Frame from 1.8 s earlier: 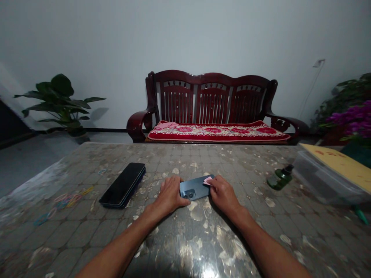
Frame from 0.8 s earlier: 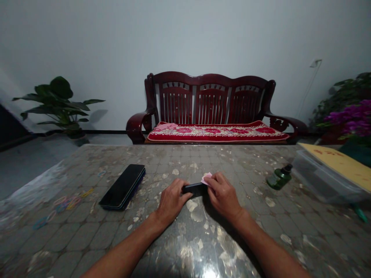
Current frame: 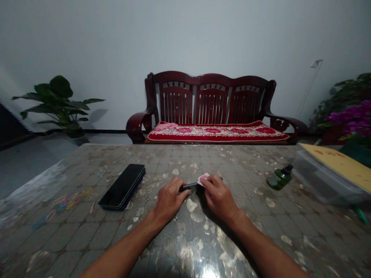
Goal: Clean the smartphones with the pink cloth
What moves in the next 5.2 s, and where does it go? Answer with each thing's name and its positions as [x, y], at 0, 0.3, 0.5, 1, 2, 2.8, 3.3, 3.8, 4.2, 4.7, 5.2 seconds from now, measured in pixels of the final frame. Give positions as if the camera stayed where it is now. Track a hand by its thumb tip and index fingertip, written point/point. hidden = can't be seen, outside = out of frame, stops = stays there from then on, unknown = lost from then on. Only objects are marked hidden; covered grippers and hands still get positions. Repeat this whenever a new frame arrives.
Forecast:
blue smartphone: [195, 185] [196, 184] [196, 184] [197, 183] [203, 188] [191, 192] stops
pink cloth: [203, 179] [206, 177] [213, 175] [216, 173] [213, 178] [204, 187] stops
left hand: [187, 189]/[185, 191] [187, 190]/[185, 191] [186, 190]/[185, 190] [187, 191]/[185, 190] [200, 199]/[202, 181] stops
right hand: [208, 187]/[198, 182] [211, 185]/[201, 179] [216, 183]/[207, 177] [220, 182]/[210, 176] [219, 184]/[210, 180] [210, 197]/[203, 188] stops

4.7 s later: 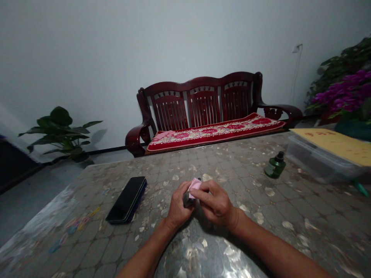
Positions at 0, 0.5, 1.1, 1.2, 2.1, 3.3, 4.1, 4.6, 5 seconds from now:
blue smartphone: [188, 196] [188, 196] [190, 193] [188, 191] [177, 186] [178, 187] [177, 183] [181, 186] [182, 187]
pink cloth: [194, 188] [194, 188] [200, 177] [199, 177] [201, 184] [189, 191] stops
left hand: [196, 199]/[197, 182] [196, 199]/[197, 183] [196, 194]/[197, 184] [195, 192]/[195, 184] [167, 176]/[178, 171] [171, 179]/[179, 174] [171, 172]/[178, 171] [173, 174]/[186, 174] [174, 175]/[190, 177]
right hand: [203, 197]/[191, 190] [203, 197]/[192, 191] [207, 185]/[196, 178] [206, 183]/[196, 176] [200, 185]/[194, 183] [197, 201]/[185, 193] [195, 203]/[184, 198] [195, 199]/[185, 195] [194, 197]/[187, 194]

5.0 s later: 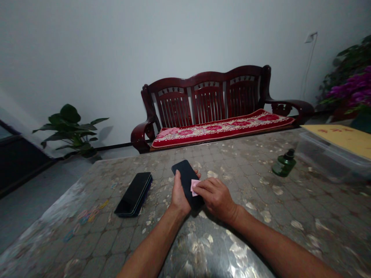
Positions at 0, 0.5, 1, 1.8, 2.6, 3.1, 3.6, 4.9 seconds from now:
blue smartphone: [188, 183] [191, 186] [192, 188] [198, 193] hidden hidden [202, 191] [202, 194]
pink cloth: [195, 187] [198, 186] [196, 187] [196, 197] [197, 195] [197, 195] [197, 196] [202, 181]
left hand: [180, 171]/[195, 174] [181, 170]/[198, 174] [184, 171]/[202, 175] [196, 172]/[199, 183] unknown
right hand: [200, 193]/[193, 190] [203, 192]/[194, 190] [202, 193]/[193, 191] [202, 201]/[194, 204] [205, 199]/[198, 200] [202, 199]/[198, 202] [203, 202]/[198, 201] [205, 182]/[201, 186]

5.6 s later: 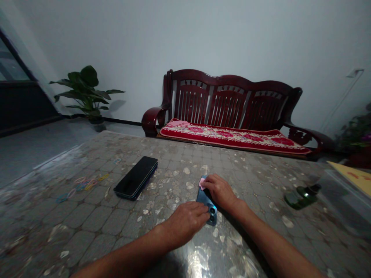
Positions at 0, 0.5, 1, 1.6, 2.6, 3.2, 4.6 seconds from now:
pink cloth: [203, 183] [203, 179] [203, 179] [205, 176] [213, 180] [210, 189] [228, 180]
left hand: [206, 221]/[210, 221] [206, 223]/[209, 221] [206, 222]/[209, 222] [207, 223]/[210, 221] [206, 222]/[211, 219] [207, 222]/[211, 219] [195, 208]/[215, 187]
right hand: [205, 187]/[201, 189] [205, 183]/[201, 185] [207, 183]/[201, 185] [207, 177]/[202, 179] [217, 185]/[209, 184] [217, 194]/[207, 193] [228, 180]/[223, 177]

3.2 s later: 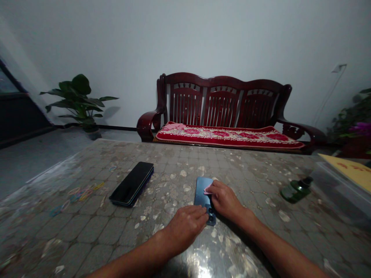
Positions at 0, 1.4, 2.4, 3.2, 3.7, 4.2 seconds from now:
blue smartphone: [205, 198] [206, 199] [207, 188] stops
pink cloth: [208, 190] [224, 179] [222, 181] [222, 185] [218, 185] [218, 184]
left hand: [205, 223]/[209, 220] [193, 210]/[212, 187] [196, 201]/[197, 182] stops
right hand: [214, 194]/[205, 194] [224, 179]/[219, 177] [228, 185]/[219, 182] [227, 191]/[219, 189] [222, 191]/[215, 189] [222, 191]/[214, 188]

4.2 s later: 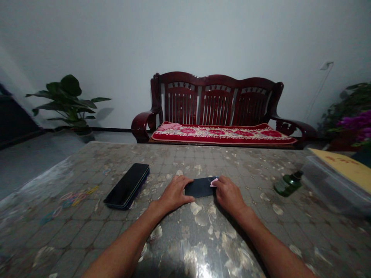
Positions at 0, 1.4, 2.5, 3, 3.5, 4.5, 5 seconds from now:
pink cloth: [214, 182] [208, 185] [200, 191] [199, 190] [204, 189] [206, 189] [215, 176]
right hand: [219, 188]/[211, 186] [214, 189]/[206, 188] [205, 196]/[199, 196] [202, 196]/[198, 196] [209, 195]/[201, 194] [211, 193]/[204, 193] [222, 180]/[214, 179]

